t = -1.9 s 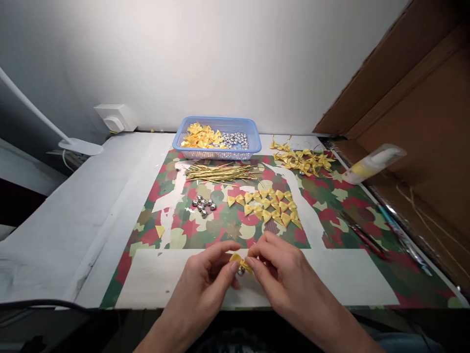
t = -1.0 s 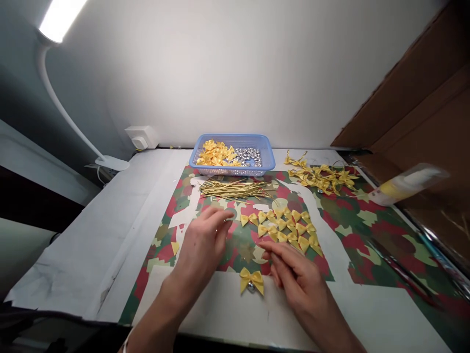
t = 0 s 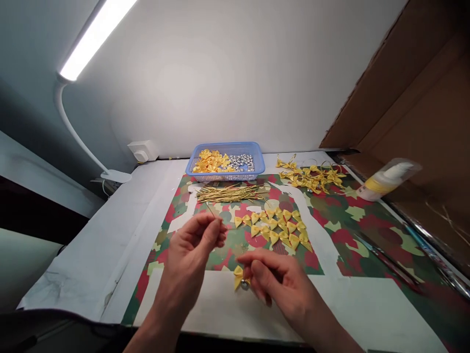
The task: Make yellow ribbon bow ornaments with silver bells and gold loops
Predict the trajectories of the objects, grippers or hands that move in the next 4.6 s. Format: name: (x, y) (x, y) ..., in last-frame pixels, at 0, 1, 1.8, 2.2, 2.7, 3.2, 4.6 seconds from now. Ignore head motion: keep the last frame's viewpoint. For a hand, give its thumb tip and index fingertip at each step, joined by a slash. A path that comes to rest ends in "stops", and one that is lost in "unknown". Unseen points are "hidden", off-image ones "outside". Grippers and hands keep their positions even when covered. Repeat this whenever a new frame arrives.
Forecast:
gold cord loop: (215, 215) (239, 297) (235, 295) (235, 295) (237, 294) (237, 298) (236, 306)
left hand: (219, 219)/(222, 224) (235, 297)/(237, 315) (237, 296)/(236, 309) (233, 291)/(236, 284) (235, 289)/(242, 292) (236, 295)/(245, 295) (237, 296)/(237, 315)
right hand: (252, 256)/(239, 262) (257, 284)/(234, 274) (250, 289)/(228, 270) (250, 290)/(230, 272) (256, 282)/(236, 268) (249, 289)/(231, 270) (252, 290)/(233, 286)

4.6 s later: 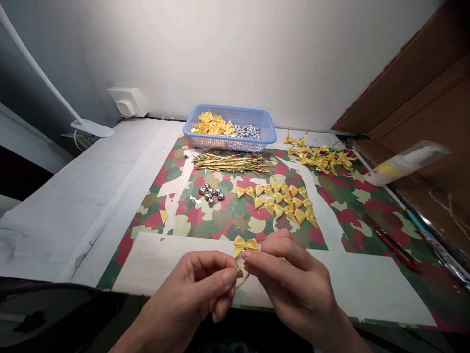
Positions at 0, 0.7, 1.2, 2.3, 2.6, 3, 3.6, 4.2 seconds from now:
yellow ribbon bow with silver bell: (245, 247) (246, 248) (247, 246) (247, 249) (248, 246) (248, 246) (248, 254) (251, 260)
gold cord loop: (242, 276) (252, 277) (252, 279) (247, 268) (251, 271) (246, 267) (242, 272) (245, 280)
left hand: (245, 265)/(242, 284) (250, 270)/(249, 256) (244, 265)/(265, 261) (241, 264)/(251, 252) (241, 257)/(255, 260) (237, 248)/(251, 257) (236, 251)/(246, 263) (246, 258)/(252, 273)
right hand: (260, 260)/(242, 254) (268, 262)/(250, 259) (265, 260)/(252, 267) (268, 257)/(255, 269) (264, 257)/(255, 272) (261, 252)/(252, 265) (258, 241)/(255, 256) (264, 244)/(255, 256)

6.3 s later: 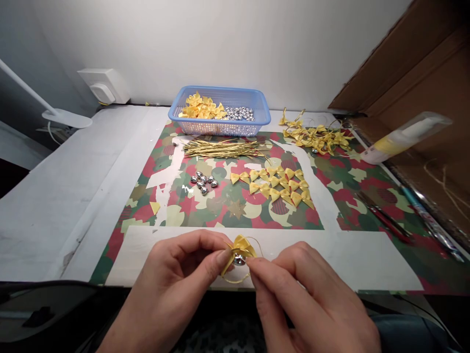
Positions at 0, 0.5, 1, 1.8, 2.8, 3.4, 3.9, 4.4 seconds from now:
yellow ribbon bow with silver bell: (241, 252) (239, 250) (238, 252) (239, 248) (241, 254) (236, 236) (235, 235) (238, 256)
gold cord loop: (234, 272) (233, 271) (229, 270) (231, 259) (230, 277) (229, 254) (230, 253) (226, 278)
sewing needle with thread: (244, 260) (242, 258) (243, 259) (244, 254) hidden (235, 248) (217, 271) (276, 253)
left hand: (234, 248)/(238, 254) (234, 245)/(236, 255) (231, 246)/(231, 261) (222, 255)/(238, 256) (228, 252)/(242, 265) (215, 245)/(235, 247) (220, 239)/(232, 244) (225, 249)/(233, 261)
right hand: (261, 270)/(248, 266) (260, 269)/(246, 266) (259, 267)/(245, 268) (254, 259)/(252, 259) (239, 223)/(237, 247) (241, 250)/(231, 235) (226, 286)/(205, 293) (276, 249)/(262, 249)

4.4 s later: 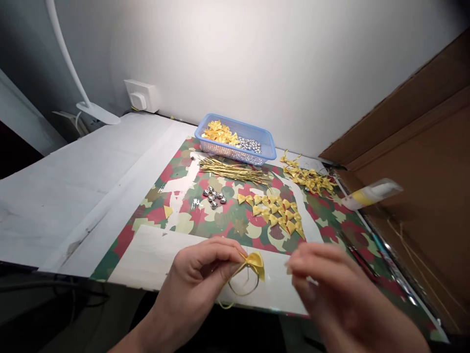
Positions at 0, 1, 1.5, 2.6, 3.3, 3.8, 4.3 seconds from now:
yellow ribbon bow with silver bell: (253, 264) (269, 298) (256, 280) (249, 269) (254, 281) (249, 274) (252, 268)
gold cord loop: (242, 281) (253, 318) (244, 300) (246, 296) (247, 302) (241, 296) (244, 288)
sewing needle with thread: (287, 263) (267, 230) hidden hidden (273, 206) (267, 238) (261, 270)
left hand: (241, 258)/(250, 267) (263, 292)/(266, 310) (246, 274)/(250, 292) (249, 271)/(252, 268) (256, 277)/(245, 268) (249, 266)/(243, 262) (241, 269)/(249, 273)
right hand: (287, 260)/(277, 259) (263, 219)/(268, 228) (272, 227)/(270, 229) (248, 266)/(258, 280) (280, 201)/(282, 202) (287, 228)/(285, 228) (268, 263)/(265, 279)

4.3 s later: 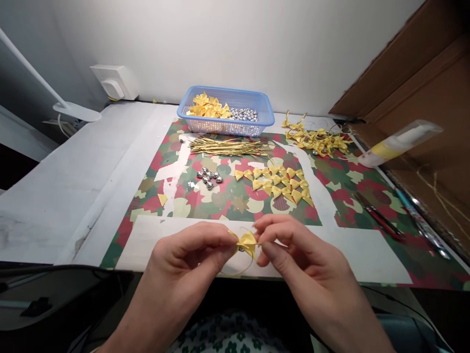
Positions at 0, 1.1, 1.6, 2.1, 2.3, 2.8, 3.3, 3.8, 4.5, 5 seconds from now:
yellow ribbon bow with silver bell: (246, 244) (243, 243) (244, 247) (243, 249) (243, 251) (249, 267) (250, 269) (251, 268) (256, 273) (256, 273)
gold cord loop: (237, 265) (235, 267) (231, 272) (230, 272) (230, 274) (235, 287) (237, 288) (238, 287) (241, 291) (243, 293)
sewing needle with thread: (255, 245) hidden hidden hidden (313, 226) hidden hidden hidden (252, 258) (255, 259)
left hand: (234, 246)/(241, 250) (238, 242)/(239, 242) (236, 245)/(238, 247) (234, 246)/(238, 246) (236, 248)/(238, 251) (236, 261)/(245, 267) (235, 264)/(249, 270) (236, 265)/(248, 271) (241, 263)/(253, 273) (237, 261)/(249, 274)
right hand: (263, 237)/(260, 254) (251, 281)/(237, 298) (272, 267)/(256, 267) (271, 265)/(259, 274) (304, 230)/(299, 239) (278, 242)/(261, 259) (272, 242)/(261, 259) (273, 240)/(260, 258) (267, 239)/(261, 257) (264, 241)/(261, 259)

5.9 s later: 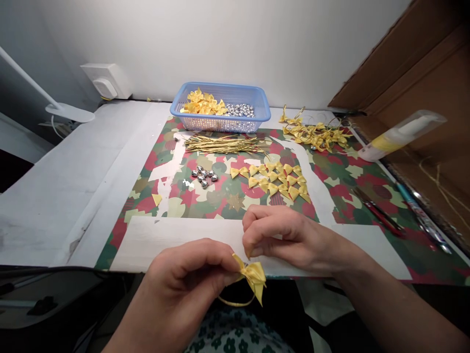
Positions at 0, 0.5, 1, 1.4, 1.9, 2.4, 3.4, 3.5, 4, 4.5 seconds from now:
yellow ribbon bow with silver bell: (251, 276) (252, 277) (248, 268) (245, 266) (243, 265) (241, 263) (243, 256) (245, 257) (245, 260) (247, 251)
gold cord loop: (236, 296) (236, 298) (238, 292) (230, 272) (235, 279) (230, 284) (239, 277) stops
sewing needle with thread: (249, 258) (247, 266) (242, 264) (243, 268) (241, 279) (231, 277) (262, 280) hidden hidden hidden
left hand: (234, 265)/(243, 277) (234, 267)/(242, 278) (241, 268)/(241, 275) (245, 272)/(247, 269) (241, 264)/(243, 268) (237, 252)/(238, 264) (232, 254)/(236, 259) (233, 254)/(240, 257) (233, 251)/(243, 267) (236, 251)/(246, 254)
right hand: (250, 246)/(251, 263) (250, 248)/(250, 266) (251, 248)/(241, 241) (256, 264)/(245, 238) (254, 257)/(242, 244) (258, 269)/(243, 265) (279, 280)/(263, 293) (281, 275)/(271, 294) (267, 213)/(268, 226) (257, 243)/(255, 251)

